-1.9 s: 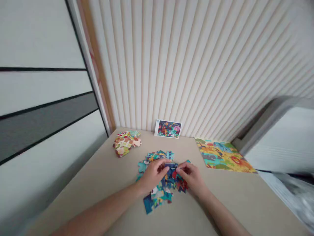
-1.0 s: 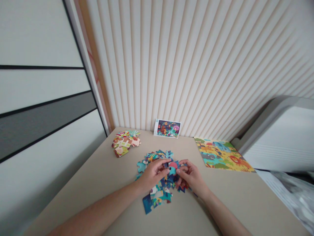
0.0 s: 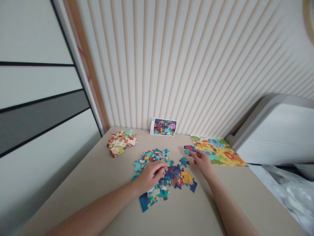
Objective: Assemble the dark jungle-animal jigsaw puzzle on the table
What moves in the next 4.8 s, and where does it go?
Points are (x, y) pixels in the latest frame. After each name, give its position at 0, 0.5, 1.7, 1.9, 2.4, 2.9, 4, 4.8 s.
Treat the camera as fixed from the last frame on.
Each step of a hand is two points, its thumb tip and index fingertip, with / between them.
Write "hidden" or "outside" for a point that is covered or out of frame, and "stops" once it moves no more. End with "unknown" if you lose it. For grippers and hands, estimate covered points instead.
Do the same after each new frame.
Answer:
reddish-brown puzzle piece: hidden hidden hidden hidden hidden hidden (178, 172) (165, 169)
left hand: (165, 169)/(170, 167) (165, 170)/(170, 170) (168, 176)/(171, 163) (168, 175)/(171, 163) (145, 164)/(146, 167) (153, 161)/(156, 154) (151, 156)/(155, 148) (163, 174)/(165, 164)
right hand: (191, 151)/(191, 150) (185, 167)/(188, 163) (178, 168)/(176, 171) (173, 174)/(165, 172) (178, 182)/(174, 166) (174, 182)/(171, 168) (183, 171)/(182, 167) (169, 173)/(167, 170)

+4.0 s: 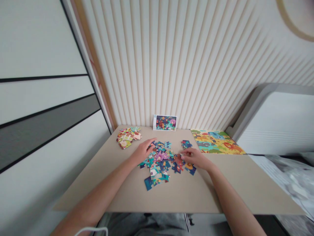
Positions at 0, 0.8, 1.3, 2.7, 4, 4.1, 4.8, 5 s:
reddish-brown puzzle piece: (179, 159) (166, 156) (155, 147) (156, 153) (159, 154) (161, 153) hidden hidden
left hand: (154, 146)/(157, 139) (164, 159)/(166, 152) (154, 149)/(156, 144) (157, 153)/(161, 154) (158, 154)/(162, 153) stops
right hand: (182, 157)/(182, 155) (170, 158)/(169, 157) (182, 163)/(181, 157) (193, 145)/(194, 143) (184, 153)/(181, 145) (181, 156)/(178, 146) (179, 171)/(177, 163) (179, 173)/(179, 166)

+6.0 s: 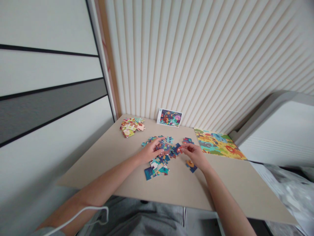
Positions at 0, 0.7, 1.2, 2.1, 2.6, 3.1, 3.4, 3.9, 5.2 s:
navy puzzle piece with red patch: (177, 149) (188, 148) hidden hidden hidden hidden hidden hidden hidden
navy and orange puzzle piece: (191, 165) (191, 166) (189, 152) hidden hidden hidden hidden hidden hidden
left hand: (164, 150)/(166, 139) (163, 150)/(166, 140) (163, 150)/(165, 140) (158, 145)/(162, 136) (159, 146)/(162, 136) (159, 146)/(163, 137) (160, 146)/(164, 144) (164, 150)/(166, 145) (158, 143)/(159, 141)
right hand: (182, 149)/(180, 148) (193, 167)/(192, 163) (190, 152)/(194, 152) (173, 154)/(173, 144) (184, 147)/(187, 140) (179, 151)/(180, 149) (183, 148)/(181, 141) (171, 154)/(170, 147) (186, 146)/(190, 155)

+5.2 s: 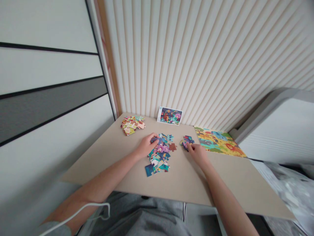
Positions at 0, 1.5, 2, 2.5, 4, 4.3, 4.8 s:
reddish-brown puzzle piece: (173, 147) (137, 151) (134, 153) (130, 153) (130, 153) (130, 153) hidden
white and teal puzzle piece: (155, 161) (155, 161) (162, 155) (185, 143) hidden hidden hidden
dark blue puzzle piece: hidden hidden hidden hidden (162, 158) (159, 160) (140, 152)
left hand: (159, 140)/(159, 139) (135, 145)/(138, 140) (133, 150)/(136, 145) (160, 162)/(164, 153) (156, 164)/(159, 159) (158, 168)/(160, 154) (136, 152)/(135, 146)
right hand: (187, 143)/(190, 152) (160, 168)/(158, 154) (168, 156)/(168, 154) (189, 141)/(189, 141) (165, 162)/(165, 153) (165, 161)/(163, 154) (165, 173)/(162, 161)

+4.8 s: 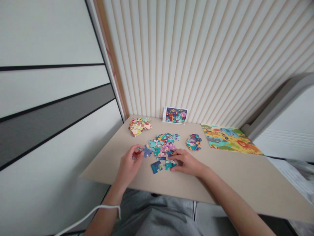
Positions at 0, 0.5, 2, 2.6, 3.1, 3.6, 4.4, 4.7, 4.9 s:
blue corner puzzle piece: (156, 167) (156, 167) (169, 162) (193, 141) hidden hidden hidden hidden hidden
purple puzzle piece: hidden hidden hidden (172, 154) (170, 151) (172, 150) (194, 139) stops
left hand: (143, 152)/(143, 146) (150, 158)/(152, 152) (156, 162)/(158, 160) (158, 167)/(162, 156) (158, 168)/(162, 157) (160, 174)/(165, 164) (160, 175)/(164, 160) (159, 172)/(163, 160) (158, 171)/(163, 159)
right hand: (173, 171)/(169, 160) (176, 170)/(174, 161) (174, 167)/(174, 165) (193, 143)/(195, 144) (171, 153)/(169, 148) (174, 154)/(172, 146) (193, 141)/(194, 138) (179, 154)/(179, 148) (175, 162)/(172, 151)

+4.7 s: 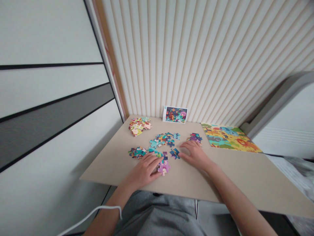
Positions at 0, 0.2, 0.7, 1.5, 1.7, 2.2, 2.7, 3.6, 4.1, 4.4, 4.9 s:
pink flower puzzle piece: (163, 167) (164, 168) (163, 166) (144, 153) (139, 150) stops
navy and teal puzzle piece: (175, 153) (175, 154) (191, 141) hidden hidden hidden hidden hidden hidden hidden hidden
green and blue puzzle piece: hidden (158, 154) (158, 154) (170, 155) (176, 149) (187, 142) (188, 142) hidden hidden hidden hidden
turquoise and navy puzzle piece: hidden hidden hidden hidden hidden (160, 156) (164, 159) (168, 162) stops
blue patterned puzzle piece: hidden hidden hidden (177, 136) (177, 136) (177, 136) (177, 136) (175, 137) (175, 145) (185, 141) (187, 142)
left hand: (160, 172)/(164, 160) (160, 171)/(164, 159) (158, 171)/(162, 158) (145, 155)/(147, 147) (157, 157)/(159, 154) (160, 159)/(161, 153) (164, 165)/(165, 156) (166, 170)/(169, 163) (165, 170)/(166, 161) (164, 171)/(168, 164) (164, 169)/(167, 164)
right hand: (180, 153)/(180, 148) (176, 162)/(173, 150) (189, 144)/(191, 136) (175, 160)/(171, 151) (180, 155)/(177, 145) (186, 147)/(185, 140) (175, 156)/(172, 150) (172, 146)/(172, 141) (174, 148)/(174, 141) (184, 143)/(185, 136) (163, 142)/(161, 135)

